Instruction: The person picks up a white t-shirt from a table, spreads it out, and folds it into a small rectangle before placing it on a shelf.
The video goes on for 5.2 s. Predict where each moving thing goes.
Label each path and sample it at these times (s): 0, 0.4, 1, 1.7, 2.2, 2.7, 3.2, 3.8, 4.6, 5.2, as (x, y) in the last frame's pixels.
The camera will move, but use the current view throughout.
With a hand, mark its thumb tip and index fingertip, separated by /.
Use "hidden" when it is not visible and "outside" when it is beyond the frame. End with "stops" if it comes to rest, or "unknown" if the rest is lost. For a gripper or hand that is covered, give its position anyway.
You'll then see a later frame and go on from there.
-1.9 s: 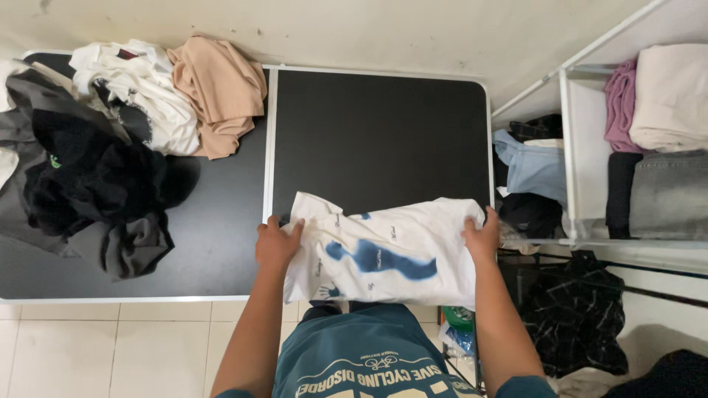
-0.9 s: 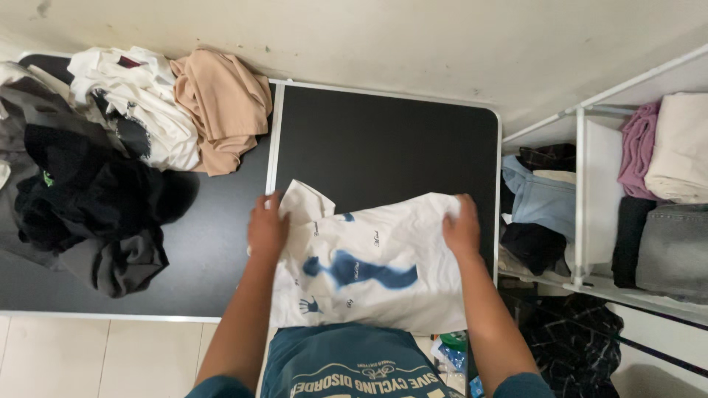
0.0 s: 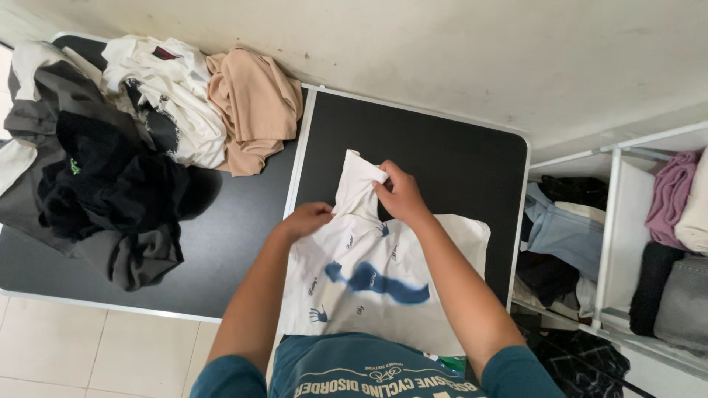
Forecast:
white t-shirt with blue print: (374, 271) (364, 261) (364, 267) (365, 265) (373, 262) (368, 259) (367, 256) stops
left hand: (331, 213)/(325, 203) (296, 160)/(280, 148) (320, 221)/(313, 191) (318, 225)/(298, 193) (294, 206)/(276, 184) (268, 198)/(260, 198) (268, 192)/(261, 189) (275, 168)/(271, 167) (300, 255)/(284, 233) (282, 273)/(264, 253)
right hand: (373, 182)/(377, 177) (381, 175)/(385, 145) (417, 282)/(424, 284) (458, 264)/(467, 262) (482, 221)/(493, 220) (497, 211)/(481, 209) (498, 195)/(488, 195) (506, 193)/(504, 195) (477, 266)/(485, 267) (470, 279)/(473, 276)

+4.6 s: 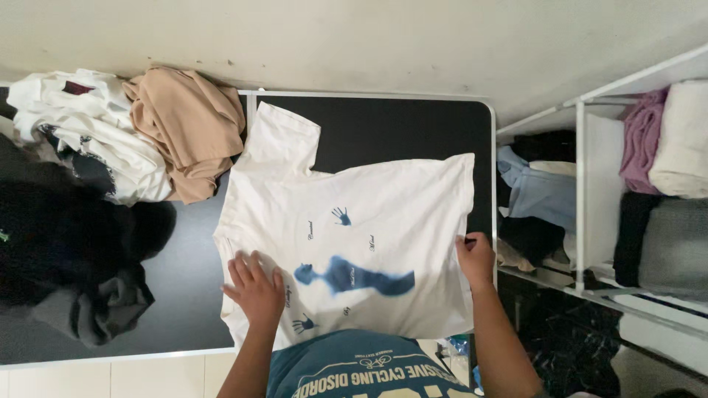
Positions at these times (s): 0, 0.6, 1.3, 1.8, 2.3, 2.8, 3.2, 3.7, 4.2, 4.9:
white t-shirt with blue print: (345, 250) (343, 254) (355, 256) (349, 263) (351, 267) (351, 266) (350, 265) (349, 271) stops
left hand: (276, 271)/(253, 253) (261, 294)/(237, 278) (241, 310)/(216, 307) (227, 316)/(209, 307) (230, 326)/(205, 312) (229, 322)/(214, 321) (228, 322)/(212, 322) (225, 320)/(204, 314) (282, 298)/(257, 272) (257, 331)/(234, 315)
right hand: (459, 240)/(468, 239) (455, 255)/(457, 252) (465, 252)/(461, 263) (459, 304)/(457, 290) (469, 315)/(468, 307) (489, 313)/(487, 314) (480, 257)/(484, 257) (489, 230)/(491, 230) (486, 193)/(481, 196) (481, 278)/(482, 282)

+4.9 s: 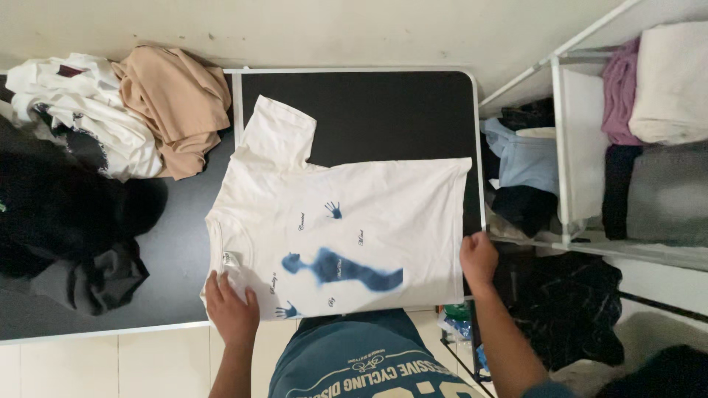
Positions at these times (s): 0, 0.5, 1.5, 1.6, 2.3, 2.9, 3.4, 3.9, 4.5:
white t-shirt with blue print: (334, 232) (341, 222) (341, 237) (345, 238) (339, 233) (343, 225) (338, 218) (340, 217) (338, 212)
left hand: (249, 289)/(226, 271) (236, 313)/(222, 313) (226, 315)/(236, 315) (226, 315)/(231, 316) (311, 261)/(295, 229) (322, 207)/(315, 189) (331, 187)/(312, 160) stops
right hand: (469, 238)/(471, 243) (459, 290)/(462, 287) (461, 306)/(460, 303) (475, 310)/(477, 305) (364, 260)/(374, 228) (353, 204)/(358, 189) (416, 166)/(421, 143) (437, 122)/(438, 124) (382, 175)/(382, 152)

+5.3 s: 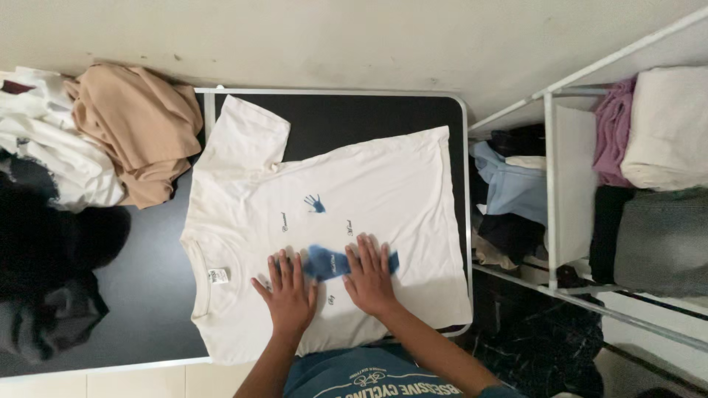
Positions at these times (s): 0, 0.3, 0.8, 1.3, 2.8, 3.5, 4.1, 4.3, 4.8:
left hand: (315, 281)/(297, 255) (297, 291)/(280, 264) (260, 333)/(249, 318) (232, 356)/(200, 349) (179, 288)/(200, 276) (212, 298)/(216, 298) (197, 310)/(191, 309) (208, 343)/(200, 328) (187, 324)/(192, 320)
right hand: (345, 278)/(349, 247) (331, 281)/(326, 254) (467, 316)/(489, 314) (455, 316)/(447, 319) (472, 267)/(455, 262) (255, 319)/(253, 305) (256, 272)/(275, 252) (282, 238)/(287, 247) (335, 289)/(338, 275)

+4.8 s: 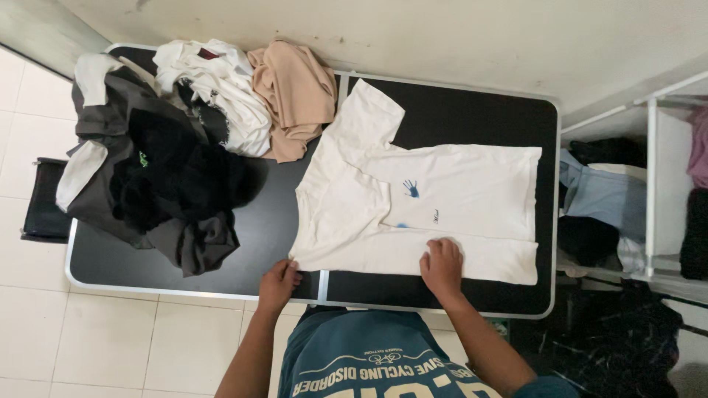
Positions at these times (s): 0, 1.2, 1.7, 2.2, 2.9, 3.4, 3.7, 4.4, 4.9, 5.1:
white t-shirt with blue print: (412, 208) (414, 212) (415, 213) (410, 211) (408, 211) (403, 217) (407, 223) (412, 238) stops
left hand: (297, 264)/(297, 263) (293, 261)/(288, 262) (302, 264)/(284, 260) (328, 209)/(318, 194) (350, 268)/(346, 242) (350, 270)/(343, 241) (367, 256)/(356, 229) (388, 207)/(380, 182) (388, 202)/(379, 177) (372, 173)/(376, 152)
right hand: (425, 255)/(429, 243) (528, 257)/(532, 254) (497, 242)/(501, 236) (384, 198)/(392, 200) (375, 267)/(375, 243) (482, 256)/(498, 236) (461, 259)/(471, 236) (402, 227)/(402, 204) (507, 213)/(524, 193) (506, 208)/(512, 189)

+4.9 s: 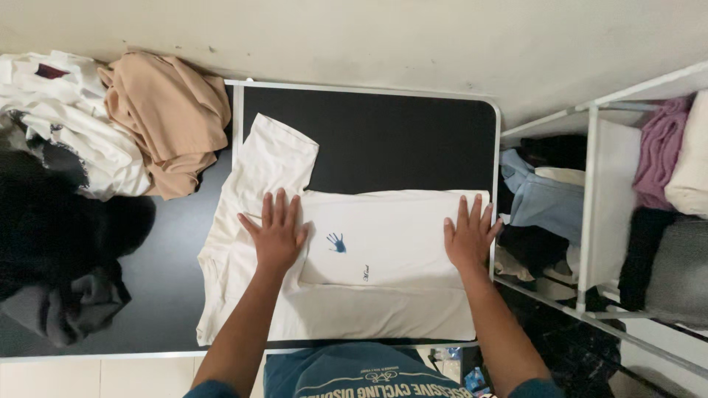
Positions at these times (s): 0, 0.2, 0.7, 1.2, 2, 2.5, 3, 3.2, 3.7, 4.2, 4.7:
white t-shirt with blue print: (336, 261) (339, 262) (340, 266) (341, 281) (355, 275) (353, 274) (353, 277) (354, 278) (353, 284) (354, 283) (348, 284)
left hand: (307, 223)/(295, 196) (288, 190)/(289, 166) (286, 168)/(291, 155) (277, 308)/(269, 296) (225, 235)/(225, 251) (227, 252)/(222, 253) (224, 235)/(215, 239) (221, 228)/(220, 233) (228, 230)/(223, 244) (226, 233)/(223, 244) (230, 281)/(212, 278)
right hand: (446, 221)/(464, 198) (445, 216)/(450, 194) (437, 208)/(441, 201) (443, 236)/(447, 228) (495, 230)/(491, 228) (480, 256)/(477, 257) (475, 250)/(474, 253) (480, 257)/(483, 264) (337, 270)/(341, 248) (437, 261)/(444, 237) (370, 279)/(370, 277)

